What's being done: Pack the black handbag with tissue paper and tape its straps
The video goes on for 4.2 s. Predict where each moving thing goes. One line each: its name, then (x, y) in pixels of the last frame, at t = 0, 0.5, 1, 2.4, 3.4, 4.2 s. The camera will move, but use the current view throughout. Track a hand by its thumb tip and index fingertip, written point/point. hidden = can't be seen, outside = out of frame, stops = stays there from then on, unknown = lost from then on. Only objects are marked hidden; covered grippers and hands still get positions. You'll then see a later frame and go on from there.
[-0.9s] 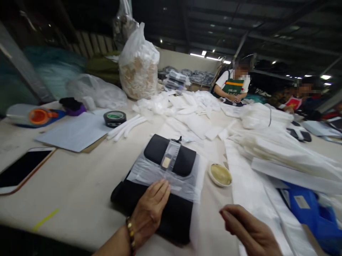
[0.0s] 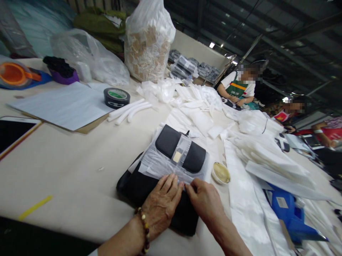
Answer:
black handbag wrapped in tissue: (165, 176) (165, 176) (168, 176) (122, 158) (159, 180) (155, 182)
left hand: (175, 198)/(184, 184) (171, 198)/(183, 185) (169, 198)/(183, 189) (64, 95)/(95, 94) (160, 169)/(164, 152) (161, 170)/(165, 154)
right hand: (189, 184)/(190, 194) (194, 187)/(197, 185) (198, 190)/(204, 185) (197, 178)/(209, 154) (200, 199)/(197, 189) (182, 172)/(182, 179)

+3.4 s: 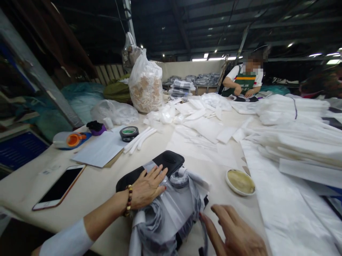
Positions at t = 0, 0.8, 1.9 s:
left hand: (162, 188)/(165, 171) (163, 188)/(166, 172) (146, 206)/(150, 185)
right hand: (198, 213)/(195, 203) (182, 188)/(182, 195) (191, 185)/(193, 185)

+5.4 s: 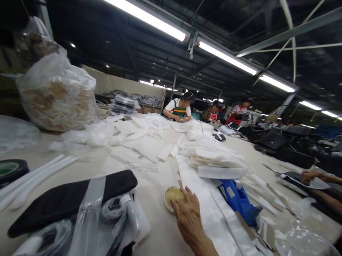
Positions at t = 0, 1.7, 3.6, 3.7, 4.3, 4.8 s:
black handbag wrapped in tissue: (83, 217) hidden (84, 234) (88, 233) (91, 228) (94, 225)

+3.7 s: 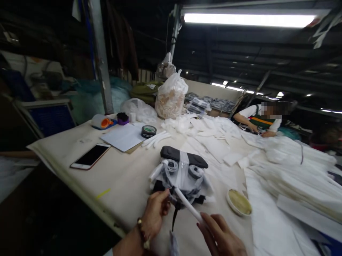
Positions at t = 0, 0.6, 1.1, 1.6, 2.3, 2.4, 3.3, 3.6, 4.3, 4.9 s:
white foam tube: (191, 208) (183, 197) (178, 191) (178, 191) (177, 191) (178, 191) (187, 190) (187, 190) (185, 189) (183, 189)
left hand: (171, 189)/(169, 196) (165, 189)/(166, 186) (167, 186)/(173, 176) (168, 187)/(175, 175) (178, 200)/(183, 187) (179, 199)/(182, 184) (188, 192)/(184, 198) (188, 192)/(183, 199) (182, 189)/(179, 200) (182, 194)/(180, 200)
right hand: (200, 227)/(196, 214) (195, 206)/(193, 209) (187, 200)/(186, 204) (186, 200)/(184, 206) (179, 192)/(180, 196) (178, 192)/(179, 196) (195, 189)/(190, 189) (201, 187)/(191, 179) (195, 186)/(193, 187) (196, 184)/(194, 185)

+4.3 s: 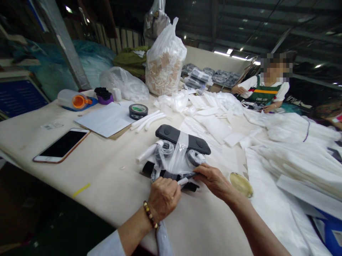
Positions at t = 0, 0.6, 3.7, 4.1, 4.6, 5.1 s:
small brown and white cardboard strip: hidden hidden (271, 230) (183, 203) (177, 195) (176, 192)
right hand: (195, 176)/(192, 177) (196, 174)/(193, 175) (278, 241)/(268, 237) (185, 202)/(184, 207) (179, 193)/(176, 198) (180, 191)/(176, 195)

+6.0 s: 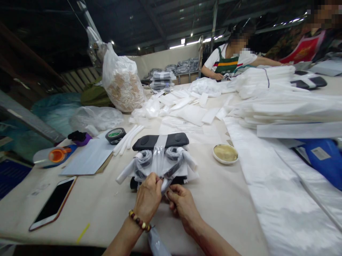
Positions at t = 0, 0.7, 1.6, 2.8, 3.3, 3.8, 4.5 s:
left hand: (158, 180)/(160, 185) (159, 182)/(158, 181) (168, 190)/(167, 181) (167, 185)/(167, 188) (166, 186)/(167, 189) (166, 186)/(168, 186) (165, 190)/(168, 183)

